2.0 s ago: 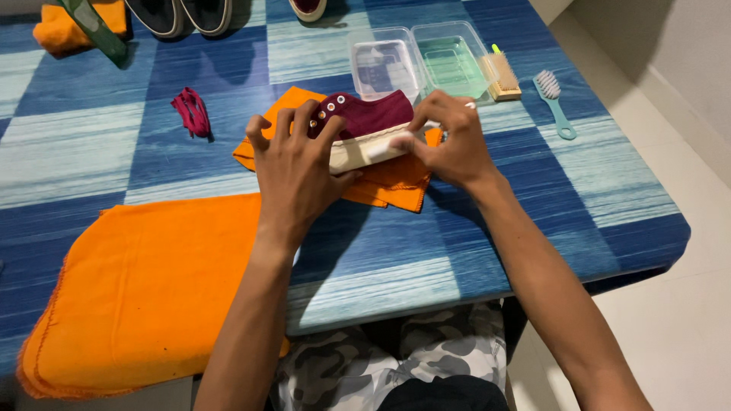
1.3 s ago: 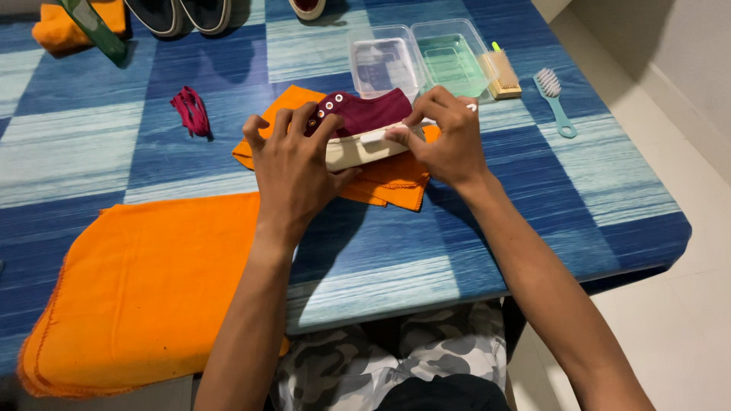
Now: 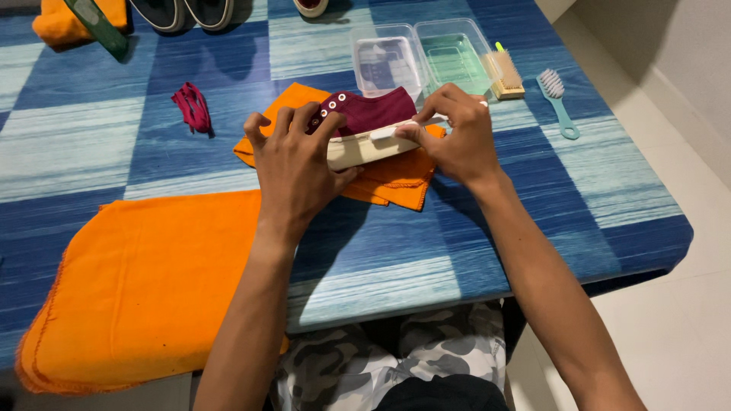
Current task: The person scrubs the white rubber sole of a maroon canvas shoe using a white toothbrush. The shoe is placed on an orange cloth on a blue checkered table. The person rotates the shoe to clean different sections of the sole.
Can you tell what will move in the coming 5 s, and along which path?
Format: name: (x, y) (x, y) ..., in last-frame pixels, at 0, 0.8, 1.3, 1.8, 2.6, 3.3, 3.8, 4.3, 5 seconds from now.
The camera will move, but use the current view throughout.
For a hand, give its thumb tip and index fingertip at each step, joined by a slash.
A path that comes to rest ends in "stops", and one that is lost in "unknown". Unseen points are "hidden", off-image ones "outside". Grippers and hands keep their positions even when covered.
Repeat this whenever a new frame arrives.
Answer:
white toothbrush: (427, 122) (426, 135) (434, 121) (422, 126) (432, 118) (401, 127) (402, 121) (389, 127) (383, 130)
right hand: (396, 128)/(418, 124) (399, 145)/(418, 136) (412, 124)/(428, 122) (392, 130)/(414, 128) (403, 125)/(424, 120) (371, 135)/(393, 127) (367, 129)/(391, 122) (357, 137)/(380, 129) (349, 137)/(377, 136)

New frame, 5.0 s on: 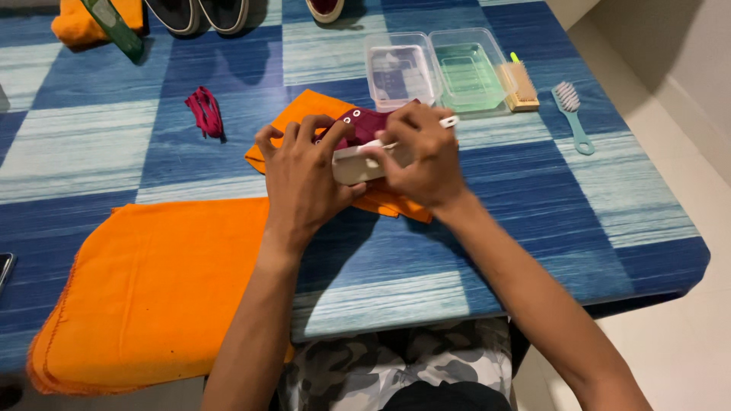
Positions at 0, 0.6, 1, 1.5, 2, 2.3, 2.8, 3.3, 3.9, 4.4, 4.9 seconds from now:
white toothbrush: (395, 142) (427, 131) (403, 138) (421, 129) (434, 126) (431, 132) (441, 130) (441, 131) (404, 142) (411, 143) (429, 140)
right hand: (361, 148)/(388, 147) (400, 139)/(420, 136) (375, 145)/(398, 142) (391, 134)/(410, 130) (404, 131)/(422, 130) (403, 140)/(421, 136) (413, 135)/(432, 133) (413, 136)/(430, 136) (373, 149)/(394, 152) (381, 149)/(400, 148) (402, 149)/(419, 144)

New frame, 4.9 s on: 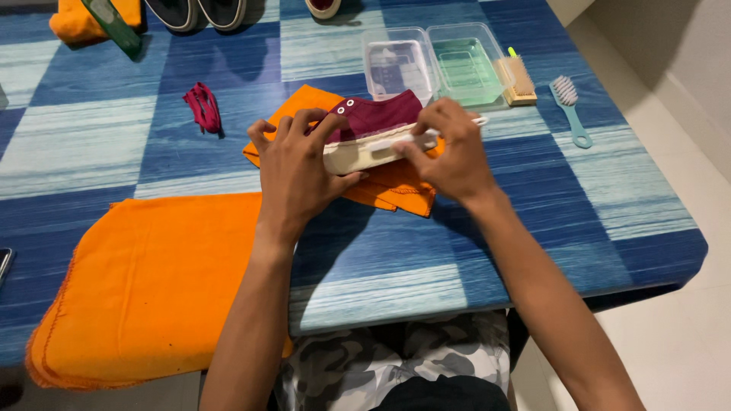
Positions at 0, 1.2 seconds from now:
white toothbrush: (426, 135) (452, 123)
right hand: (399, 144)/(416, 139) (427, 133)/(444, 129)

